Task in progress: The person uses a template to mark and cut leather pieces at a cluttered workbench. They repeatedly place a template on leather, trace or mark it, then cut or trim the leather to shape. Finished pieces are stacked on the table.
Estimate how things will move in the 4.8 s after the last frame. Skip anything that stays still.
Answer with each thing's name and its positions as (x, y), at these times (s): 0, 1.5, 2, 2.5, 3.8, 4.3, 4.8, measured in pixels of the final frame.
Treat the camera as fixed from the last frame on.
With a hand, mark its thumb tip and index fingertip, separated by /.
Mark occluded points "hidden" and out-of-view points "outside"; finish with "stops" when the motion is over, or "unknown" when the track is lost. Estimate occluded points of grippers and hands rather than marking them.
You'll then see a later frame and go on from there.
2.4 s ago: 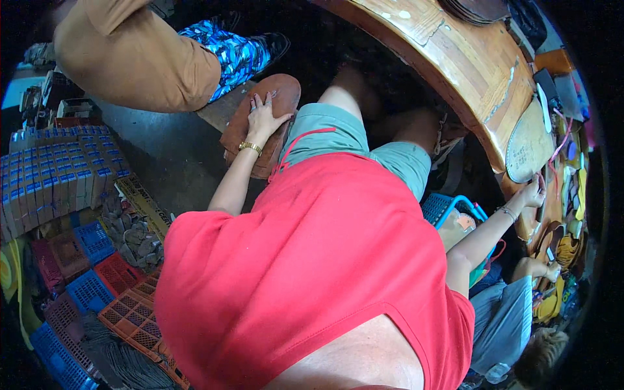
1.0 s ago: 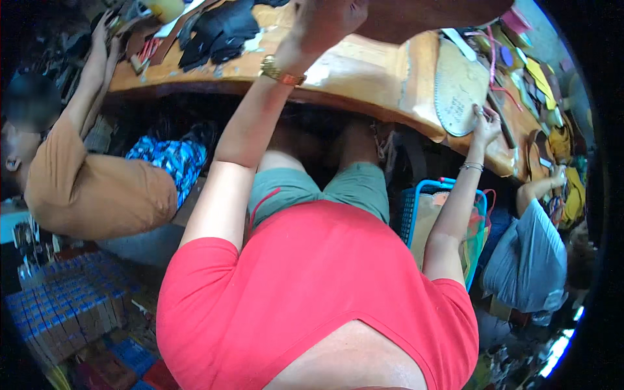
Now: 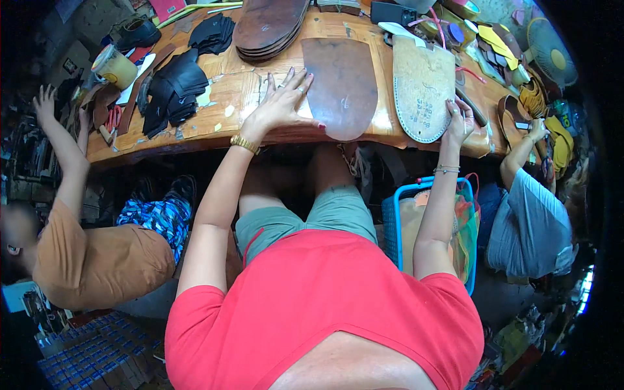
tan perforated template: (423, 90) (343, 78) stops
left hand: (318, 129)/(310, 75) (320, 119)/(315, 69) (320, 119)/(314, 71) (321, 121)/(313, 67) (320, 119)/(316, 69) (323, 113)/(315, 69) (329, 103)/(315, 72)
right hand: (449, 101)/(457, 100) (371, 112)/(381, 92) (368, 121)/(381, 97) stops

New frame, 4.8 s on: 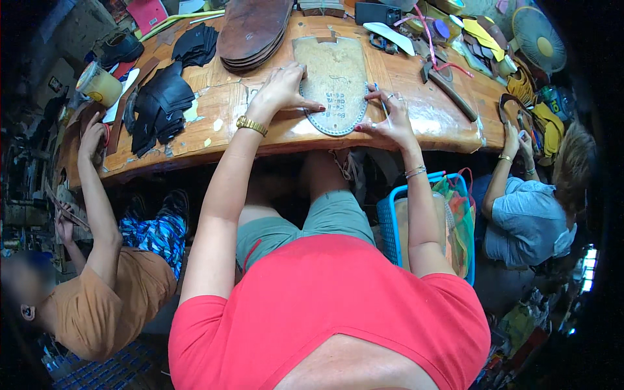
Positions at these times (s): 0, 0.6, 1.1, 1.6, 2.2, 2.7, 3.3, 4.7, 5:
marking pen: (381, 100) (374, 73) (378, 71) (377, 70) (376, 70) (376, 70) (378, 70) (375, 67) (378, 72)
left hand: (319, 109)/(302, 79) (319, 111)/(309, 68) (320, 111)/(309, 69) unknown
right hand: (358, 127)/(371, 99) (357, 79)/(365, 69) (356, 80)/(364, 69) (356, 81)/(363, 67) (357, 80)/(365, 69) stops

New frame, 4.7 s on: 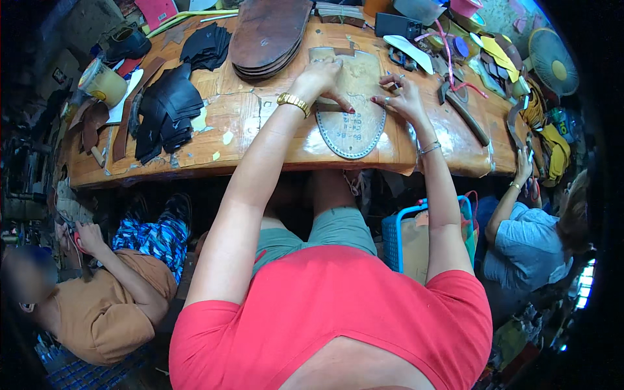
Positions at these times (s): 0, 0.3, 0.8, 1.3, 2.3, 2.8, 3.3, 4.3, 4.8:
marking pen: (393, 84) (396, 89) (396, 88) (366, 31) (339, 33) (341, 33) (355, 39) (370, 37) (411, 48)
left hand: (348, 113)/(337, 66) (347, 113)/(338, 68) (347, 113)/(336, 68) (348, 114)/(339, 68) (349, 116)/(346, 67) (349, 117)/(345, 67) (349, 116)/(348, 69) stops
right hand: (373, 99)/(382, 86) (375, 100)/(384, 87) (375, 100)/(384, 87) (351, 31)/(342, 32) (331, 37)/(330, 39) (333, 39)/(335, 39) (347, 44)/(347, 44) (362, 41)/(363, 42) (395, 47)/(391, 49)

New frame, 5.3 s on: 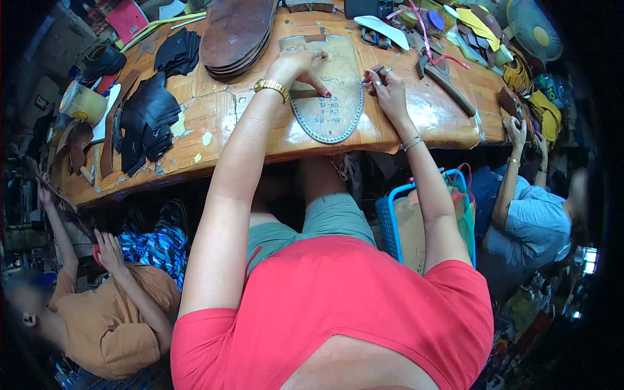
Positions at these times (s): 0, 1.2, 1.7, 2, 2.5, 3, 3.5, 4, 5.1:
marking pen: (375, 78) (378, 81) (377, 85) (376, 88) (375, 95) (372, 101) (374, 102) (372, 105) (368, 107)
right hand: (369, 72)/(365, 76) (367, 80)/(365, 85) (370, 84)/(368, 89) (369, 87)/(366, 92) (365, 93)/(363, 99) (361, 101)/(361, 102) (361, 104)/(361, 108) (363, 104)/(361, 110) (360, 105)/(359, 115)

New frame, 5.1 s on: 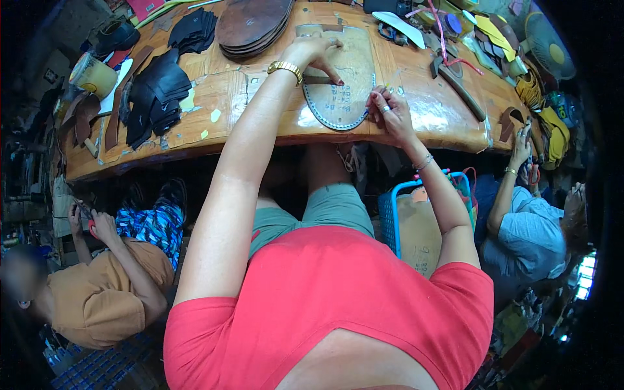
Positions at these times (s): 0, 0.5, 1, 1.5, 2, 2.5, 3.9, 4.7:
marking pen: (379, 99) (370, 104) (366, 107) (367, 106) (361, 107) (352, 110) (340, 98) (332, 94)
right hand: (371, 97)/(369, 106) (363, 102)/(362, 109) (359, 106)/(359, 114) (361, 98)/(357, 110) (354, 101)/(351, 109) (345, 110)/(345, 116) (328, 104)/(329, 110) (325, 94)/(324, 102)

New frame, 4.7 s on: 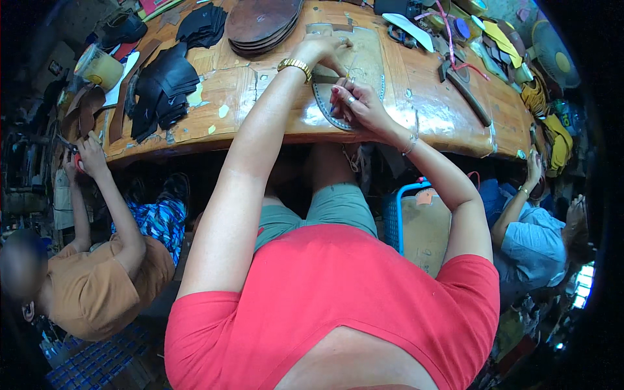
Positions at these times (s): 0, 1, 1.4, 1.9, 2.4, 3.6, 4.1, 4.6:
marking pen: (342, 94) (334, 87) (331, 87) (328, 79) (326, 76) (330, 62) (331, 60) (326, 58)
left hand: (344, 83)/(348, 43) (335, 72)/(345, 45) (337, 48)/(343, 45) (325, 45)/(342, 43) (322, 46)/(341, 43) (311, 70)/(315, 54) (322, 100)/(316, 56) (320, 101)/(314, 57)
right hand: (335, 93)/(334, 101) (327, 87)/(326, 90) (320, 85)/(323, 89) (318, 79)/(320, 84) (316, 79)/(320, 81) (322, 61)/(320, 73) (323, 60)/(319, 66) (318, 59)/(315, 61)

